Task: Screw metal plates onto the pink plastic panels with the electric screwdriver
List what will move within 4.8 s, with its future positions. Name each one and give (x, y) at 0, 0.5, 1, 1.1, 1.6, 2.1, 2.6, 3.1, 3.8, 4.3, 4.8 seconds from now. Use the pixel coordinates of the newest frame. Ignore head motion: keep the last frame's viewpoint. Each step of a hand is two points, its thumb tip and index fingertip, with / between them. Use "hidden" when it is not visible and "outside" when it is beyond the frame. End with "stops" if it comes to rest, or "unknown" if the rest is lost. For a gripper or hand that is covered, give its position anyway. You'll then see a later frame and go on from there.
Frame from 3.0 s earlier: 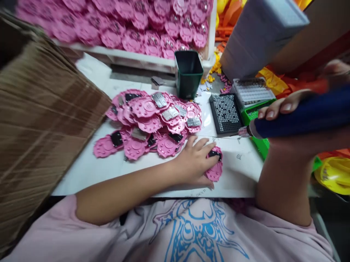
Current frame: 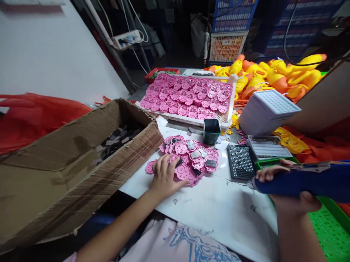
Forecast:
blue electric screwdriver: (304, 180) (320, 180) (312, 178) (309, 181) (320, 183) (318, 192) (328, 185) (324, 179) (324, 180) (324, 180) (337, 178)
pink plastic panel: hidden hidden hidden hidden hidden hidden (218, 100) (226, 157) (217, 199) stops
left hand: (188, 180)/(179, 159) (192, 186)/(186, 164) (198, 162)/(188, 141) (198, 160)/(190, 141) (202, 125)/(199, 123) (223, 99)/(221, 95) (226, 95)/(222, 92) (220, 160)/(217, 155) (207, 177)/(206, 176) (191, 131)/(189, 129) (189, 122)/(185, 122)
right hand: (307, 194)/(282, 164) (300, 189)/(278, 163) (296, 190)/(275, 163) (298, 191)/(276, 163) (306, 193)/(282, 164) (290, 199)/(275, 167) (303, 192)/(280, 164) (298, 183)/(277, 166) (302, 187)/(282, 163) (302, 187)/(279, 166) (303, 187)/(286, 162)

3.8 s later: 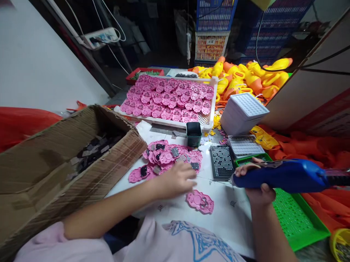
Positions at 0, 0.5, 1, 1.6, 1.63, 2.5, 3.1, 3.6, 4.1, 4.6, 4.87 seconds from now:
blue electric screwdriver: (282, 176) (280, 177) (289, 174) (283, 175) (282, 175) (284, 176) (283, 175) (277, 176) (274, 177) (283, 179) (282, 161)
pink plastic panel: (200, 202) (200, 202) (200, 202) (205, 202) (205, 203) (211, 204) (211, 197) stops
small grey metal plate: hidden hidden hidden (205, 199) (205, 201) (211, 200) (216, 204) (216, 203) (216, 204) (215, 203) (213, 202)
left hand: (190, 181)/(189, 180) (176, 135)/(174, 132) (173, 126)/(169, 126) (204, 206)/(208, 195) (204, 206)/(209, 197) (214, 210)/(215, 202) (215, 206)/(212, 207) (218, 207)/(212, 207) (213, 203)/(211, 206) (213, 202)/(209, 206) (211, 200)/(206, 204)
right hand: (266, 184)/(252, 163) (265, 185)/(249, 166) (265, 185)/(255, 162) (262, 186)/(252, 163) (263, 186)/(252, 162) (263, 187)/(253, 162) (263, 186)/(254, 161) (264, 186)/(253, 162) (267, 188)/(254, 162) (283, 187)/(263, 165) (281, 166)/(266, 157)

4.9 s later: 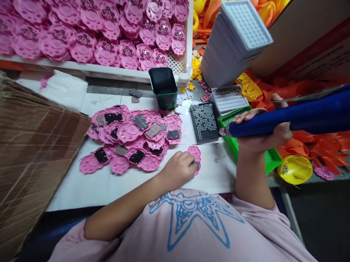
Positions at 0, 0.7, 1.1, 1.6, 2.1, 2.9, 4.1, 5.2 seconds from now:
blue electric screwdriver: (290, 116) (266, 124) (260, 125) (255, 127) (243, 154) (234, 158) (234, 169) (242, 126)
pink plastic panel: (195, 158) (191, 157) (189, 155) (190, 153) (190, 153) (189, 154) (190, 154) (195, 160)
small grey metal plate: (197, 166) (193, 164) (192, 162) (192, 161) (193, 161) (192, 161) (191, 160) (200, 161)
left hand: (195, 165)/(191, 169) (191, 165)/(189, 168) (191, 164)/(188, 166) (191, 163)/(188, 165) (192, 164)/(189, 166) (192, 164)/(189, 167) (193, 170)/(191, 164) (191, 165)/(199, 161)
right hand: (286, 124)/(268, 114) (259, 132)/(246, 114) (255, 132)/(239, 117) (259, 131)/(241, 120) (256, 176)/(232, 135) (247, 177)/(228, 138) (241, 200)/(221, 149) (252, 130)/(235, 122)

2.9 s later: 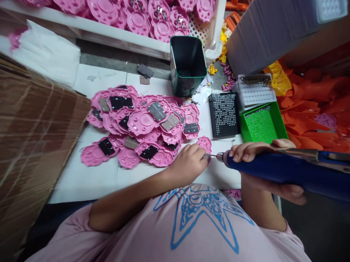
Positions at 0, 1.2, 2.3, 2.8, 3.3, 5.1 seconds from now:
blue electric screwdriver: (287, 171) (290, 186) (300, 131) (299, 131) (299, 165) hidden
pink plastic panel: (204, 149) (204, 149) (210, 156) stops
small grey metal plate: (207, 157) (204, 156) (216, 157) (216, 157) (214, 155) (214, 154)
left hand: (207, 160)/(202, 162) (207, 166)/(204, 159) (204, 161)/(214, 158) (205, 162)/(215, 157) (207, 163)/(212, 156) (207, 163)/(211, 157)
right hand: (306, 197)/(281, 145) (294, 222)/(273, 159) (316, 138)/(288, 124) (318, 139)/(290, 121) (348, 190)/(315, 138) unknown

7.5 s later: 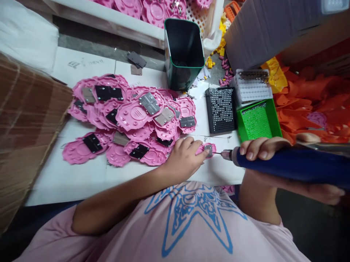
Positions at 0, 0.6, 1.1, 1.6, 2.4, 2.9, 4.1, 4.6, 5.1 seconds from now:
blue electric screwdriver: (293, 164) (290, 166) (290, 165) (287, 172) outside outside outside outside outside
pink plastic panel: (205, 150) (205, 150) (204, 150) (205, 150) (204, 153) (212, 158) (205, 169) (206, 162) (207, 156)
small grey metal plate: (208, 151) (208, 151) (208, 150) (209, 150) (207, 149) hidden (208, 158) (205, 153) (204, 147)
left hand: (203, 160)/(208, 151) (202, 160)/(206, 151) (203, 159)/(207, 151) (203, 159)/(207, 152) (206, 167)/(206, 152) (216, 168)/(218, 152) (208, 163)/(215, 154) (204, 158)/(209, 146) (203, 151)/(206, 144)
right hand: outside/(297, 142) (321, 197)/(295, 144) (319, 190)/(296, 143) (312, 204)/(276, 146) (320, 184)/(287, 156) (338, 99)/(324, 74) (329, 128)/(310, 105) (308, 119)/(284, 108) (319, 122)/(303, 100)

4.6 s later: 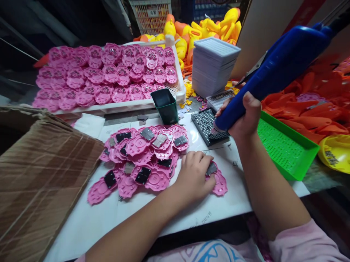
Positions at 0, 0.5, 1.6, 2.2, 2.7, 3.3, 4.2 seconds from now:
blue electric screwdriver: (268, 79) (266, 79) (229, 106) (225, 111) (221, 121) (228, 108) (236, 112)
pink plastic panel: (217, 179) (214, 172) (212, 166) stops
small grey metal plate: (212, 169) (208, 162) (206, 158) stops
left hand: (212, 175)/(212, 161) (207, 167)/(208, 159) (204, 162)/(205, 157) (209, 162)/(205, 159) (208, 160)/(207, 161) (219, 173)/(206, 154) (218, 173)/(205, 152)
right hand: (245, 95)/(234, 99) (250, 92)/(236, 88) (241, 103)/(214, 103) (240, 107)/(210, 104) (236, 115)/(209, 114) (237, 108)/(213, 101) (257, 118)/(215, 114)

